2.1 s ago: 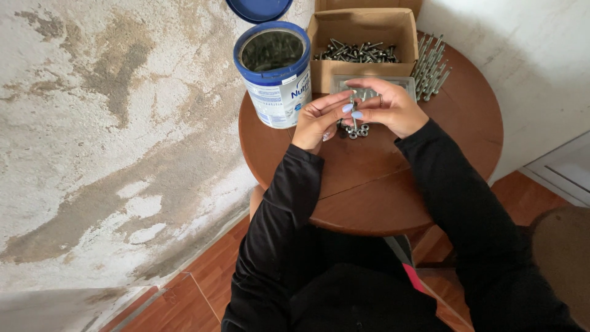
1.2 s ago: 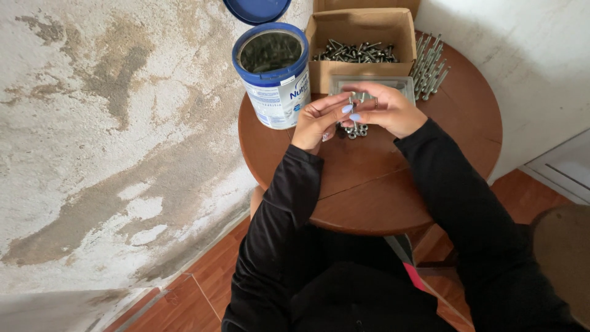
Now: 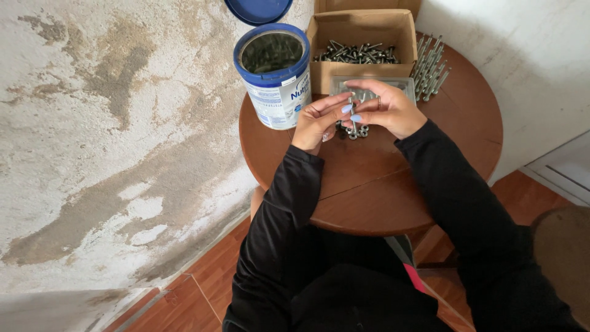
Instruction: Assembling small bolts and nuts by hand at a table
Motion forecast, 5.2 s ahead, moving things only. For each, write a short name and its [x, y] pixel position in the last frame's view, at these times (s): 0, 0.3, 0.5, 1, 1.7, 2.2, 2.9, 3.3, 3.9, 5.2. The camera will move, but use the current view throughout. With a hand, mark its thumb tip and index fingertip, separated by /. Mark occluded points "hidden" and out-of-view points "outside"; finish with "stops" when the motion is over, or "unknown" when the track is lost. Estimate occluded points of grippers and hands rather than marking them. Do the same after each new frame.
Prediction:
long silver bolt: [353, 118] [354, 119] [353, 119] [354, 120] [354, 120] [353, 119] [352, 120] [357, 115] [454, 89] [443, 90]
right hand: [351, 122]/[345, 83] [352, 125]/[349, 83] [350, 127]/[349, 81] [351, 123]/[345, 83] [352, 120]/[344, 84] [350, 125]/[350, 81] [350, 124]/[349, 84] [353, 124]/[354, 99] [449, 90]/[453, 81] [443, 90]/[446, 83]

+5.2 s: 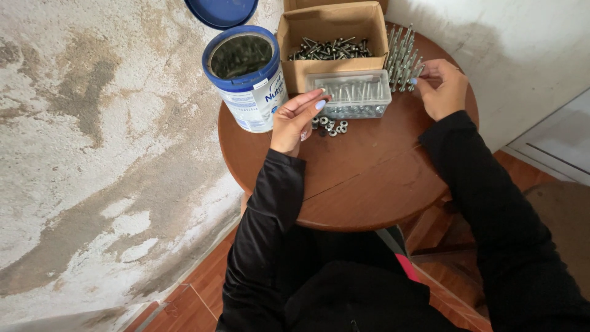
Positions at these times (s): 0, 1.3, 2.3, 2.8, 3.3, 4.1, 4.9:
long silver bolt: hidden hidden hidden hidden hidden [322, 62] [319, 74]
small steel hex nut: hidden hidden hidden hidden hidden [314, 74] [309, 62]
left hand: [319, 104]/[321, 92] [333, 135]/[331, 130] [348, 135]/[337, 137] [344, 136]/[334, 138] [343, 132]/[333, 136] [324, 93]/[308, 75] [309, 69]/[303, 60]
right hand: [416, 78]/[418, 70] [381, 79]/[385, 74] [236, 96]/[241, 91] [229, 79]/[239, 80] [232, 56]/[237, 59] [331, 46]/[332, 31] [318, 87]/[326, 60]

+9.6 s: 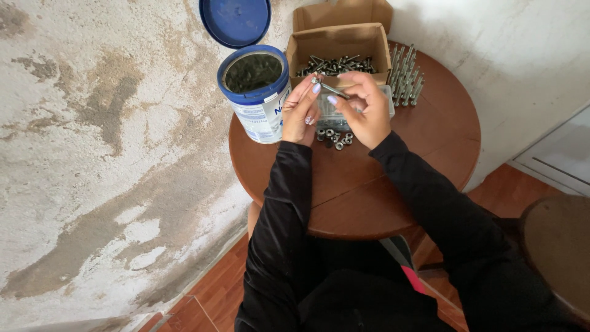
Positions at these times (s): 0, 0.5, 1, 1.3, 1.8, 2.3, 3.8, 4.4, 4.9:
right hand: [335, 97]/[341, 77] [340, 93]/[349, 74] [347, 86]/[345, 72] [334, 97]/[345, 72] [337, 95]/[342, 73] [333, 98]/[344, 70] [335, 95]/[348, 70] [341, 93]/[343, 72] [333, 98]/[348, 70]

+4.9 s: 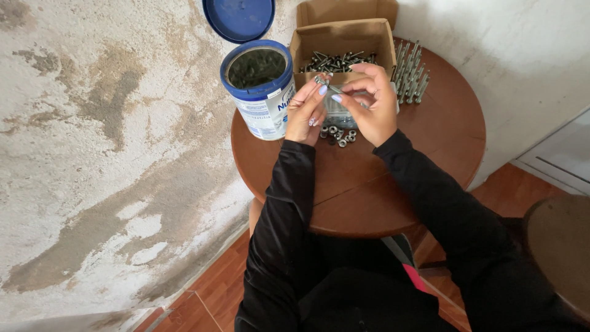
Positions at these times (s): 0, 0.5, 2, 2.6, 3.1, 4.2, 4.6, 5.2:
left hand: [325, 88]/[322, 72] [323, 89]/[322, 76] [326, 89]/[323, 74] [327, 89]/[325, 74] [327, 89]/[324, 74] [328, 89]/[325, 74] [329, 91]/[327, 77] [326, 90]/[327, 85]

